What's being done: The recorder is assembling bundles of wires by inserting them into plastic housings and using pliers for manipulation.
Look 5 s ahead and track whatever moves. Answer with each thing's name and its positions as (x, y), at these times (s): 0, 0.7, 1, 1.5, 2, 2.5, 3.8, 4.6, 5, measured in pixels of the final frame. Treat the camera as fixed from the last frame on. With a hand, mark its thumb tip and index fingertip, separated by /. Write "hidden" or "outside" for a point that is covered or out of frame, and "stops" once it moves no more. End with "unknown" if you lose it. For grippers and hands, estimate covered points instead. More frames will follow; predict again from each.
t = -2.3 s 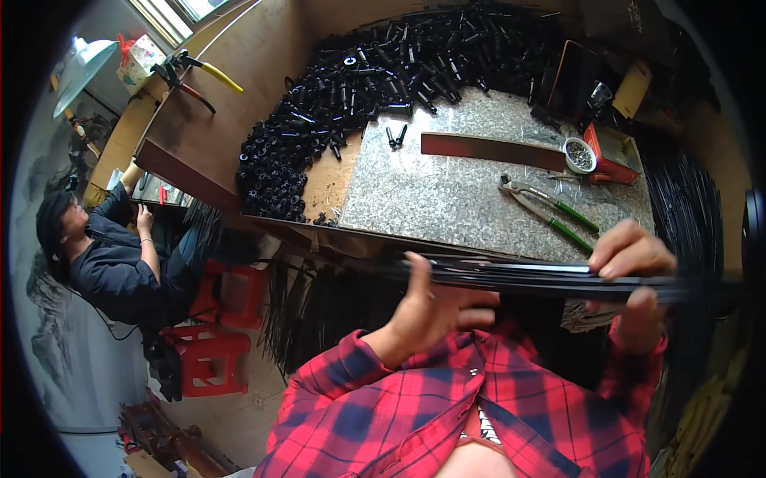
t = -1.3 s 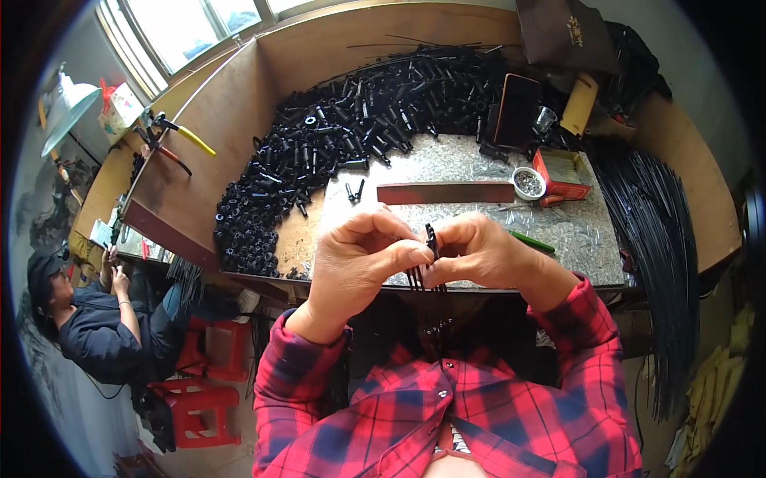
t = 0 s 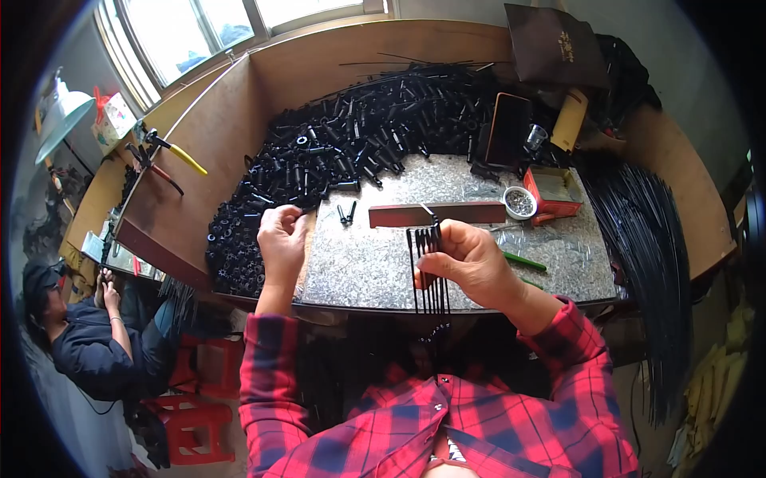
bundle of black metal ribs: (431, 284) (424, 288) (422, 286) (413, 295) (413, 308) (411, 292) (387, 327) hidden hidden
black plastic housing: hidden (391, 243) (391, 244) (388, 250) (388, 256) (364, 234) (359, 299) (381, 305) (385, 315)
green-handled pliers: (512, 258) (512, 258) (512, 258) (512, 258) (512, 258) (512, 258) (512, 258) (487, 256) (461, 279)
thin silver wire: hidden (364, 252) (368, 253) hidden hidden hidden hidden (399, 308) (403, 314)
left hand: (302, 220)/(298, 214) (386, 258)/(388, 224) (385, 263)/(387, 229) (375, 266)/(378, 243) (375, 271)/(389, 236) (365, 243)/(359, 211) (384, 295)/(371, 277) (401, 298)/(393, 300) (407, 310)/(393, 310)
right hand: (424, 260)/(423, 253) (413, 273)/(406, 267) (405, 273)/(402, 270) (400, 274)/(392, 281) (399, 281)/(386, 286) (386, 284)/(401, 273) (431, 303)/(442, 276) (498, 274)/(512, 262) (485, 290)/(504, 276)

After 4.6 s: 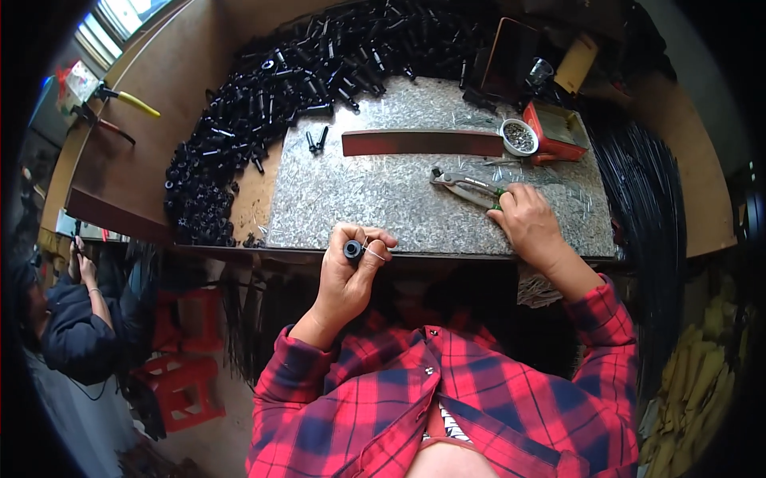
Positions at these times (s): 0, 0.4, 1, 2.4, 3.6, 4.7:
black plastic housing: (353, 250) (359, 261) (357, 261) (371, 288) (348, 284) (363, 286)
green-handled pliers: (479, 194) (451, 222) (437, 233) (436, 287) (512, 178) (492, 120)
left hand: (376, 242)/(367, 244) (385, 255)/(368, 255) (411, 262)/(371, 231) (415, 327)/(398, 273) (387, 302)/(372, 251) (417, 304)/(376, 241)
right hand: (490, 215)/(507, 203) (477, 234)/(501, 219) (466, 226)/(485, 213) (487, 290)/(458, 259) (511, 184)/(518, 181) (472, 166)/(472, 172)

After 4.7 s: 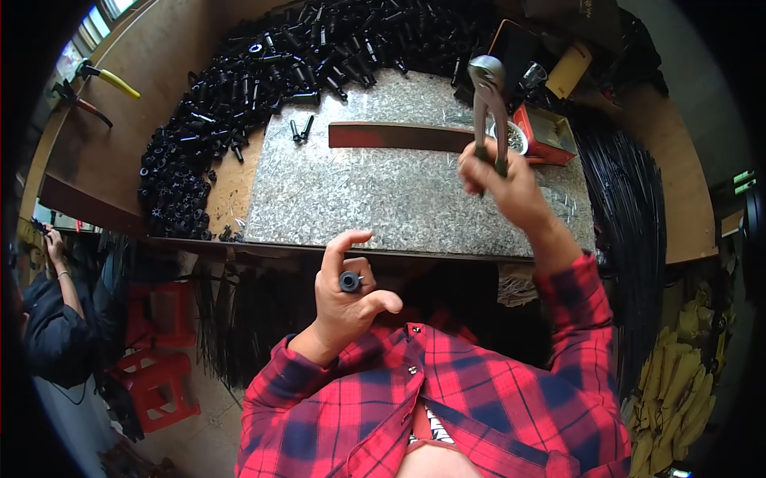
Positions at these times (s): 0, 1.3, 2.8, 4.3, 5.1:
black plastic housing: (349, 282) (363, 279) (314, 277) (311, 281) (316, 288)
green-handled pliers: (490, 117) (432, 188) (381, 216) (388, 274) (390, 290)
left hand: (406, 301)/(364, 235) (414, 291)/(372, 225) (360, 310)/(327, 218) (375, 307)/(335, 229) (369, 287)/(336, 234)
right hand: (466, 162)/(465, 168) (391, 242)/(390, 237) (367, 288)/(372, 256) (448, 270)/(402, 234) (447, 292)/(402, 260)

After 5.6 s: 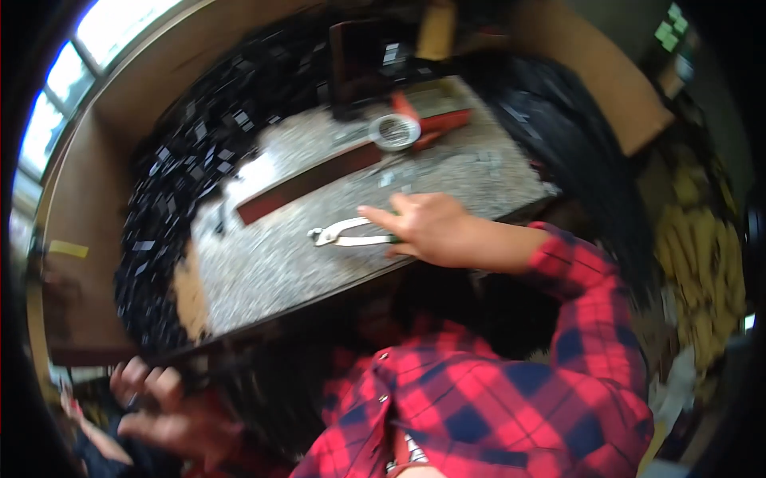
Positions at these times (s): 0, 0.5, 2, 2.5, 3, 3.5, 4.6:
green-handled pliers: (359, 232) (404, 202) stops
bundle of black metal ribs: hidden hidden (552, 111) (596, 83) (566, 39) (321, 72) (220, 248)
right hand: (394, 255)/(367, 211) (533, 156)/(537, 148) (586, 131)/(595, 132) (629, 111)/(634, 108) (576, 53)/(597, 55) (406, 108)/(413, 98) (261, 300)/(248, 255)

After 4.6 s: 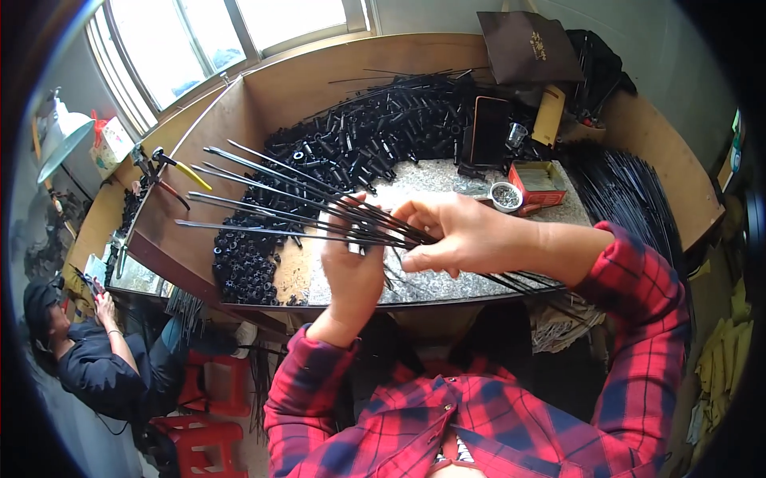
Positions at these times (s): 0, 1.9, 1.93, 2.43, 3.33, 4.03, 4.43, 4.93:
bundle of black metal ribs: (377, 227) (417, 266) (417, 265) (420, 260) hidden hidden (421, 253) (420, 251)
left hand: (384, 228)/(348, 190) (434, 320)/(441, 275) (436, 321)/(441, 274) (443, 318)/(436, 262) unknown
right hand: (406, 267)/(398, 239) (460, 345)/(452, 330) (463, 346)/(456, 331) (480, 320)/(474, 305) (547, 188)/(543, 181) (544, 167)/(543, 161) (458, 202)/(442, 197) (444, 203)/(439, 202)

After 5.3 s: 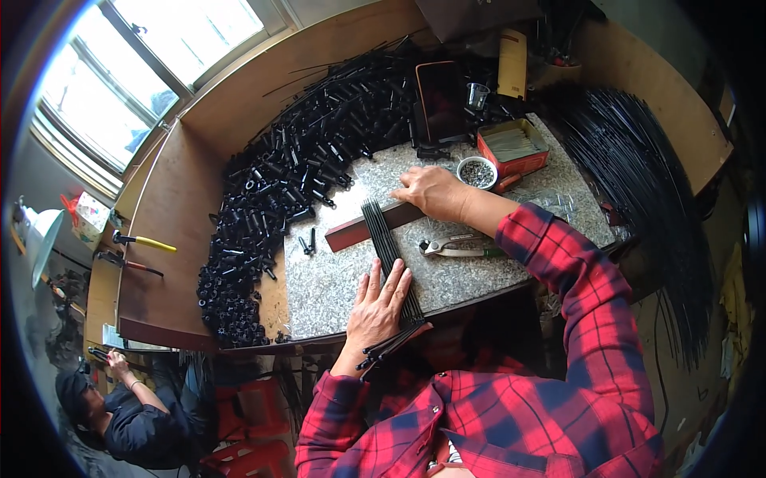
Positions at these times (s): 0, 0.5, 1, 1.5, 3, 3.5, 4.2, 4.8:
right hand: (410, 197)/(402, 195) (409, 196)/(399, 195) (407, 195)/(393, 194) (412, 191)/(405, 188) (515, 137)/(512, 130) (533, 136)/(532, 131) (415, 190)/(399, 189) (413, 189)/(398, 188)

